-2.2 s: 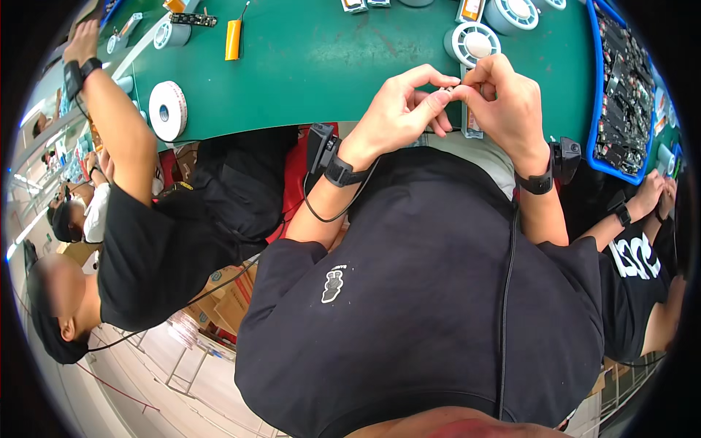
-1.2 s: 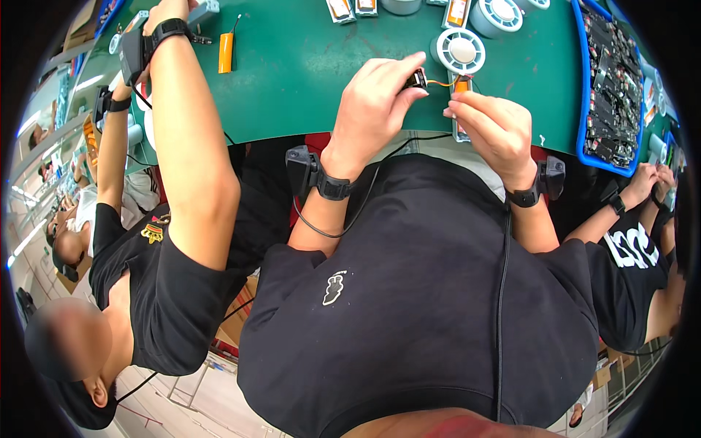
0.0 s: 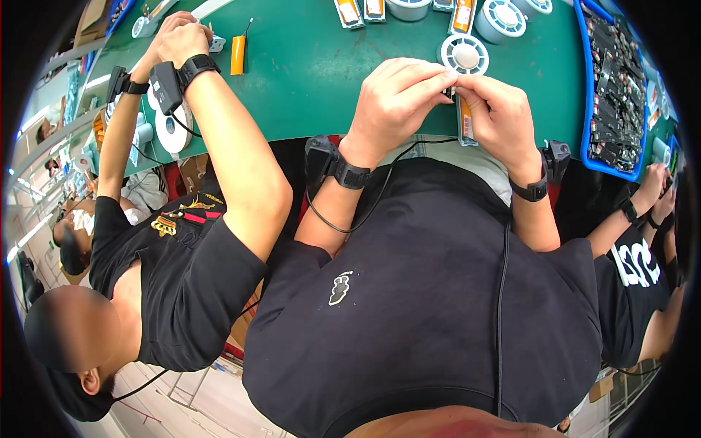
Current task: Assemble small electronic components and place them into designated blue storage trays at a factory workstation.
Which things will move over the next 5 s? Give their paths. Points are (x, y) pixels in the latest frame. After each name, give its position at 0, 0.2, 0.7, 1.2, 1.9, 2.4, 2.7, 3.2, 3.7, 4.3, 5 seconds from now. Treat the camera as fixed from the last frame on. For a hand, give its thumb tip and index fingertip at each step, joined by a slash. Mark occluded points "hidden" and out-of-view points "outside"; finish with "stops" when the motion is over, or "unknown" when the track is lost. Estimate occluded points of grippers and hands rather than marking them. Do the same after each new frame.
light blue handheld fan with orange battery: (464, 69) (465, 69) (466, 79) (469, 81) (463, 74) (461, 80) (463, 78) (461, 78) (468, 82) (473, 87) (476, 84)
small black circuit board: (447, 93) (445, 92) (440, 88) (448, 99) (444, 96) (441, 99) (444, 98) (445, 99) (489, 107) (501, 89) (496, 88)
left hand: (444, 96)/(450, 75) (453, 99)/(457, 82) (433, 92)/(438, 76) (448, 106)/(456, 82) (456, 109)/(452, 88) (453, 112)/(450, 91) (452, 105)/(453, 85) (455, 110)/(457, 93) (474, 118)/(472, 89) (472, 94)/(474, 87) (474, 84)/(477, 81)
right hand: (460, 88)/(454, 76) (459, 98)/(452, 85) (474, 90)/(473, 76) (476, 94)/(471, 82) (464, 95)/(463, 86) (460, 101)/(464, 94) (463, 98)/(467, 94) (468, 93)/(474, 89) (480, 122)/(489, 121) (508, 91)/(517, 91) (499, 97)/(491, 78)

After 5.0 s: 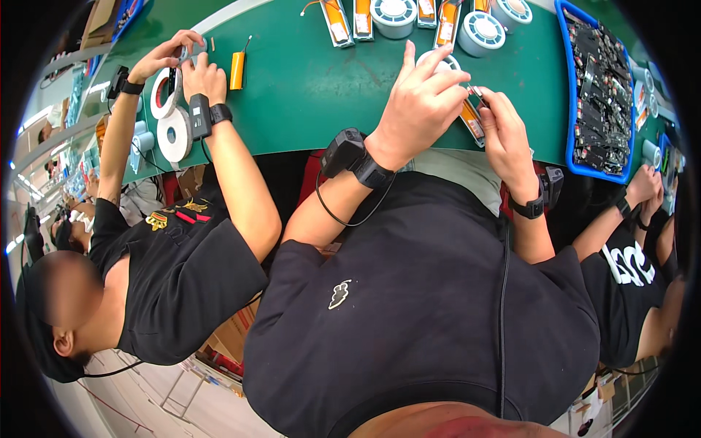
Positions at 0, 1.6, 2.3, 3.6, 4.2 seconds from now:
light blue handheld fan with orange battery: (460, 96) (459, 93) (460, 88) outside outside
small black circuit board: (480, 100) (478, 98) (480, 107) outside outside
left hand: (458, 96)/(460, 93) (450, 107)/(455, 98) (446, 101)/(444, 96) outside (429, 62)/(456, 65)
right hand: (483, 108)/(475, 90) (481, 108)/(475, 93) (473, 115)/(477, 88) (486, 112)/(485, 92) (573, 54)/(585, 59)

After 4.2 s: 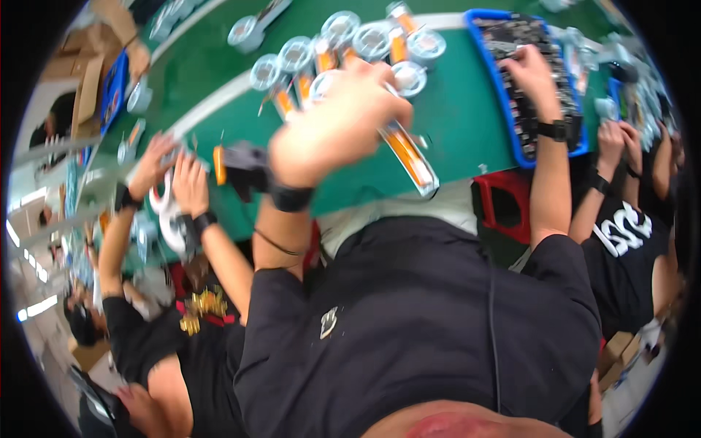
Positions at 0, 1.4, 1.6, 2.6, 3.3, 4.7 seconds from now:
light blue handheld fan with orange battery: (389, 129) (360, 163) stops
left hand: (370, 128)/(393, 122) (365, 184)/(363, 158) (367, 182)/(366, 159) (384, 185)/(380, 163) (381, 180)/(370, 156) (366, 183)/(357, 164)
right hand: (503, 57)/(516, 55) (373, 170)/(369, 164) (373, 167)/(370, 164) (380, 163)/(379, 154) (378, 165)/(375, 163) (405, 168)/(402, 163)

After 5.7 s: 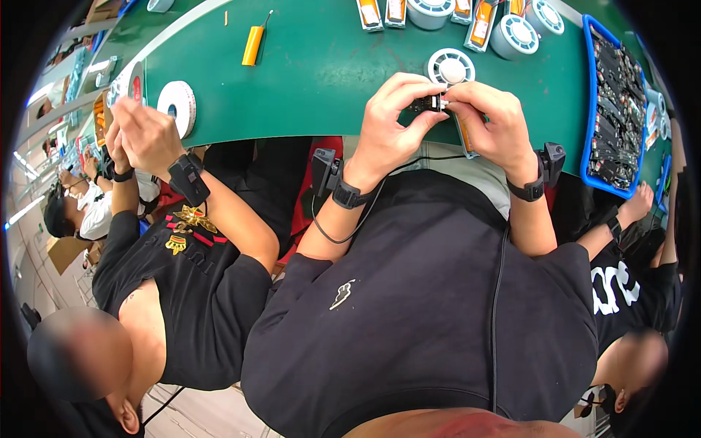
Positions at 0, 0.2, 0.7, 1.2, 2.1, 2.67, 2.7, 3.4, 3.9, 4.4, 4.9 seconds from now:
light blue handheld fan with orange battery: (455, 84) (455, 84) (455, 84) (450, 98) (451, 98) (449, 99) (449, 101) (449, 104) (459, 103) (464, 109) (467, 99)
small black circuit board: (427, 104) (426, 107) (433, 122) (435, 121) (437, 120) (438, 114) (440, 116) (438, 123) (466, 132) (485, 111) (480, 96)
left hand: (439, 115)/(442, 86) (438, 119)/(440, 91) (440, 132)/(444, 106) (438, 125)/(445, 106) (437, 127)/(446, 104) (448, 130)/(449, 104) (448, 130)/(450, 105) (443, 136)/(446, 117) (455, 133)/(451, 109) (461, 111)/(465, 104) (460, 97)/(459, 91)
right hand: (453, 103)/(450, 97) (452, 106)/(448, 100) (456, 118)/(454, 117) (449, 131)/(447, 112) (454, 115)/(456, 108) (455, 113)/(459, 107) (455, 114)/(459, 108) (459, 114)/(466, 116) (477, 140)/(483, 141) (493, 102)/(497, 92) (486, 104)/(477, 83)

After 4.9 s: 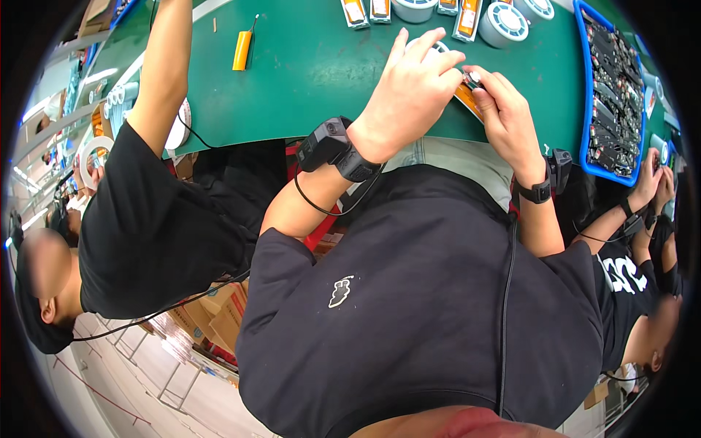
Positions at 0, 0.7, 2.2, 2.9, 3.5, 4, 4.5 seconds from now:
light blue handheld fan with orange battery: (459, 84) (455, 78) outside outside outside hidden hidden
small black circuit board: (473, 82) (486, 88) hidden outside outside hidden hidden
light blue handheld fan with orange battery: hidden hidden outside outside (463, 91) (475, 78) (475, 78)
small black circuit board: hidden hidden hidden hidden hidden (512, 99) (414, 90)
left hand: (452, 82)/(451, 76) (439, 90)/(441, 75) outside outside (458, 105)/(470, 101) (416, 108)/(448, 84) (425, 100)/(426, 75)
right hand: (479, 89)/(469, 69) (480, 93)/(477, 66) (505, 83)/(501, 71) (536, 92)/(535, 75) (599, 36)/(597, 25) (537, 103)/(543, 91) (479, 112)/(482, 104)

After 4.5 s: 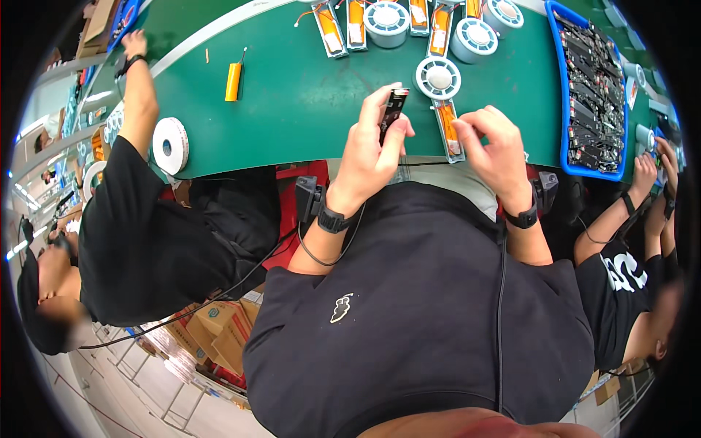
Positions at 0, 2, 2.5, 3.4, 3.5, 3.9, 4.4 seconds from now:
small black circuit board: (392, 113) (424, 108) stops
left hand: (403, 121)/(403, 97) (424, 114)/(428, 91) (430, 114)/(434, 98) (426, 113)/(430, 100) stops
right hand: (456, 128)/(458, 119) (438, 109)/(440, 104) (442, 105)/(441, 101) (435, 110)/(441, 107) stops

